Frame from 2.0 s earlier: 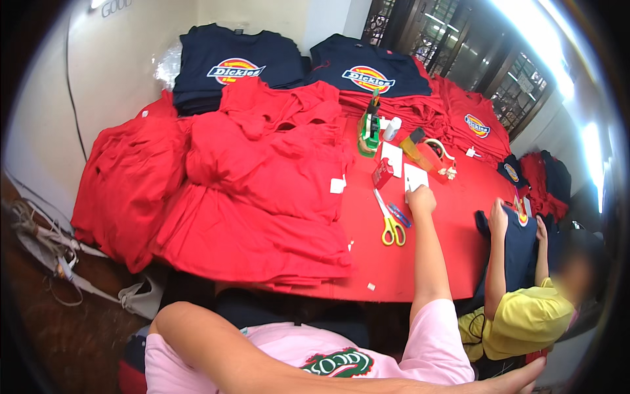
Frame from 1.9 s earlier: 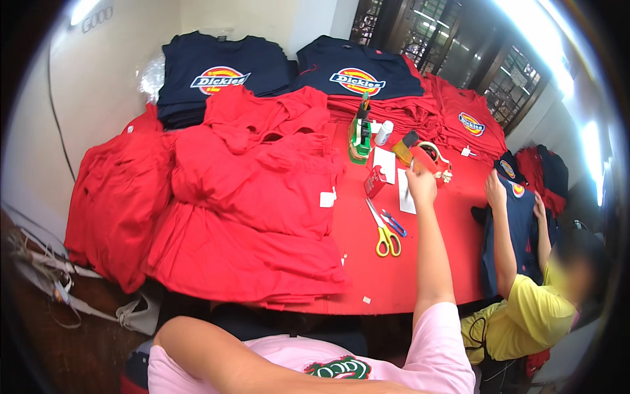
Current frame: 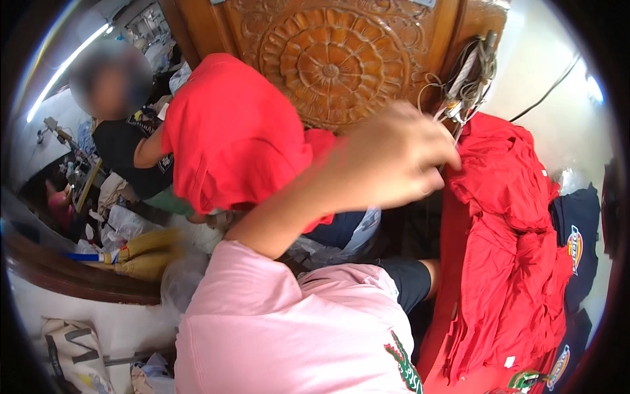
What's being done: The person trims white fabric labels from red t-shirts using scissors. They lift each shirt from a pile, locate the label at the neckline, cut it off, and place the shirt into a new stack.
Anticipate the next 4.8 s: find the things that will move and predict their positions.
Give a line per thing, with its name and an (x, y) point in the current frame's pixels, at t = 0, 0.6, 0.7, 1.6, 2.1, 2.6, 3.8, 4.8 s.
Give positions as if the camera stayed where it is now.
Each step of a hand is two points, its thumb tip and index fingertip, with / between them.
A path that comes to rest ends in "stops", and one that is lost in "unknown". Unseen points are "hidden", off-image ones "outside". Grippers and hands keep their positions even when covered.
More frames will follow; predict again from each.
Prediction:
yellow-handled scissors: outside outside outside outside outside outside (463, 393) (501, 391)
red t-shirt: (482, 291) (482, 291) (482, 291) (482, 291) (482, 291) (482, 291) (479, 290) (517, 302)
left hand: (440, 212)/(453, 196) (291, 145)/(285, 128) (306, 150)/(303, 134) (323, 141)/(315, 138) (340, 143)/(343, 130) (458, 315)/(468, 314) (468, 224)/(464, 219) (536, 238)/(536, 242)
right hand: outside outside outside outside outside outside (432, 393)/outside (492, 389)/(492, 389)

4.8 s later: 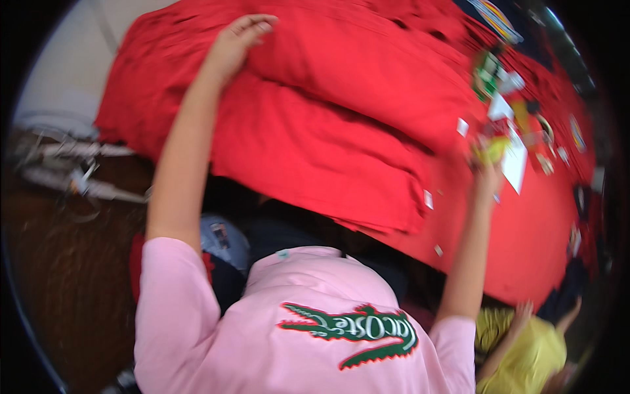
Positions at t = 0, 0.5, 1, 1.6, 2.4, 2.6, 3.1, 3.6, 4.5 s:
yellow-handled scissors: (492, 146) (414, 214) (382, 241) (459, 238) (404, 211) (391, 206) (384, 203) (385, 201) (386, 197)
red t-shirt: (320, 153) (307, 152) (309, 155) (324, 158) (319, 139) (317, 137) (308, 136) (309, 136) (301, 136)
left hand: (261, 28)/(270, 25) (219, 168)/(217, 166) (191, 141)/(191, 141) (325, 219)/(327, 213) (357, 166)/(360, 149) (361, 174)/(360, 141) (362, 186)/(356, 136) (364, 191)/(356, 135) (364, 190)/(349, 134)
right hand: (477, 141)/(477, 138) (416, 223)/(422, 214) (395, 262)/(397, 249) (441, 252)/(440, 251) (397, 238)/(409, 232) (392, 237)/(406, 231) (384, 235)/(401, 224) (380, 232)/(399, 229) (384, 228)/(397, 226)

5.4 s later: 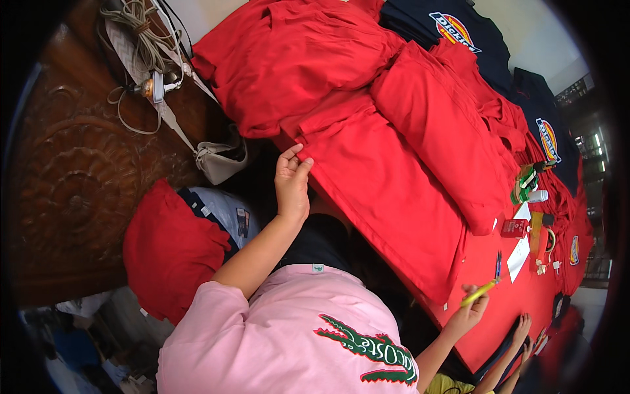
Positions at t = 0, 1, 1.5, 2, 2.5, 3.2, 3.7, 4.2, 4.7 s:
yellow-handled scissors: (485, 289) (388, 191) (382, 191) (386, 193) (380, 192) (476, 290) (482, 287) (527, 187) (505, 218)
red t-shirt: (384, 192) (400, 173) (396, 171) (396, 172) (395, 173) (400, 206) (418, 213) (468, 141) (472, 154)
left hand: (308, 160)/(300, 144) (364, 171)/(350, 135) (358, 171)/(325, 128) (342, 162)/(335, 144) (347, 167)/(328, 137) (313, 150)/(309, 155) (290, 111)/(293, 116) (436, 62)/(432, 55) (429, 146)/(441, 129)
right hand: (471, 288)/(476, 285) (388, 222)/(406, 211) (391, 219)/(402, 211) (389, 221)/(404, 214) (390, 218)/(399, 209) (456, 286)/(463, 290) (454, 298)/(464, 291) (515, 172)/(520, 178) (493, 218)/(506, 212)

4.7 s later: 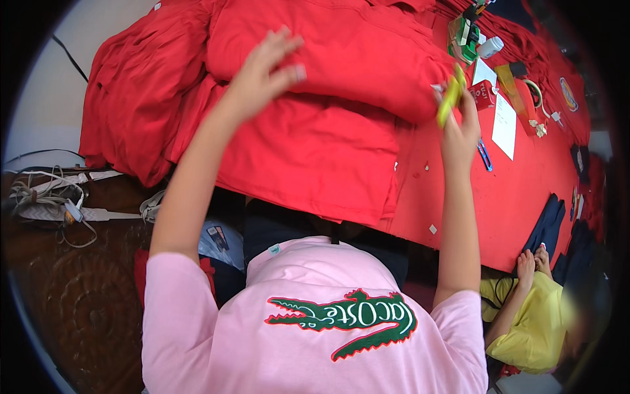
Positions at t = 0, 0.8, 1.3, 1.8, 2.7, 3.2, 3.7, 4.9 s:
yellow-handled scissors: (454, 91) (420, 186) (359, 187) (362, 189) (353, 193) (346, 189) (353, 191) (344, 182)
red t-shirt: (305, 158) (283, 150) (281, 147) (283, 145) (272, 155) (270, 155) (270, 157) (259, 153)
left hand: (295, 74)/(298, 46) (230, 119)/(229, 120) (293, 129)/(287, 114) (300, 140)/(293, 126) (321, 182)/(293, 126) (320, 185)/(290, 126) (320, 181)/(289, 128) (315, 182)/(279, 127)
right hand: (436, 99)/(451, 83) (405, 212)/(406, 210) (361, 219)/(373, 215) (367, 223)/(379, 223) (359, 225)/(376, 208) (354, 223)/(371, 212) (358, 220)/(375, 218) (350, 210)/(372, 208)

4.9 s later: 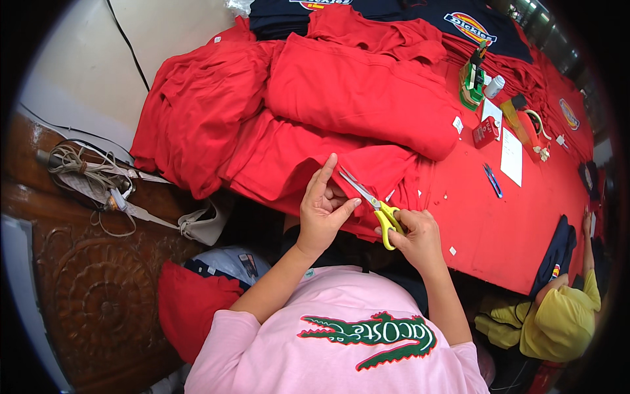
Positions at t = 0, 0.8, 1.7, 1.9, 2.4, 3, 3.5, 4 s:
yellow-handled scissors: (378, 206) (369, 205) (423, 195) (404, 163) (303, 179) (300, 181) (293, 177) (440, 171)
red t-shirt: (315, 172) (305, 176) (310, 177) (312, 178) (294, 170) (297, 171) (294, 169) (314, 178)
left hand: (357, 201)/(332, 154) (344, 201)/(309, 158) (235, 184)/(231, 172) (272, 188)/(261, 175) (270, 182)/(241, 159) (264, 179)/(235, 161) (262, 180)/(232, 163) (271, 201)/(265, 187)
right hand: (382, 230)/(401, 228) (375, 231)/(389, 228) (429, 218)/(434, 214) (405, 192)/(409, 186) (321, 197)/(329, 181) (317, 199)/(325, 187) (308, 193)/(319, 186) (429, 194)/(433, 199)

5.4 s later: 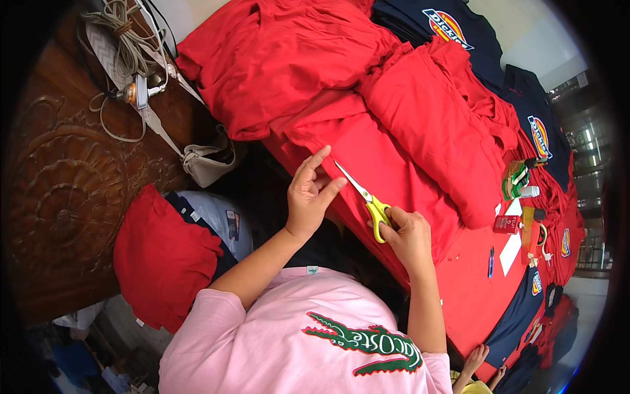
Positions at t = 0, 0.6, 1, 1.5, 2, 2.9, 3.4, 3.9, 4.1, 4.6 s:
yellow-handled scissors: (369, 199) (361, 190) (357, 189) (441, 203) (397, 270) (546, 195) (509, 234) (472, 274) (469, 272) (443, 260)
red t-shirt: (374, 177) (370, 173) (369, 173) (370, 186) (393, 197) (477, 143) (481, 172) stops
red t-shirt: hidden hidden hidden hidden hidden (459, 223) (459, 223) (445, 227) (411, 205) (426, 214)
left hand: (342, 181)/(325, 144) (339, 179)/(317, 139) (330, 172)/(314, 138) (301, 160)/(301, 132) (287, 118)/(293, 105) (426, 11)/(439, 9) (430, 125)/(436, 122) (402, 231)/(397, 232) (386, 162)/(385, 153) (414, 194)/(410, 183)
right hand: (379, 225)/(389, 218) (372, 215)/(382, 207) (368, 214)/(379, 207) (426, 214)/(427, 216) (412, 278)/(426, 270) (535, 191)/(542, 191) (498, 234)/(507, 223) (453, 283)/(451, 280) (449, 284)/(447, 282) (427, 277)/(426, 275)

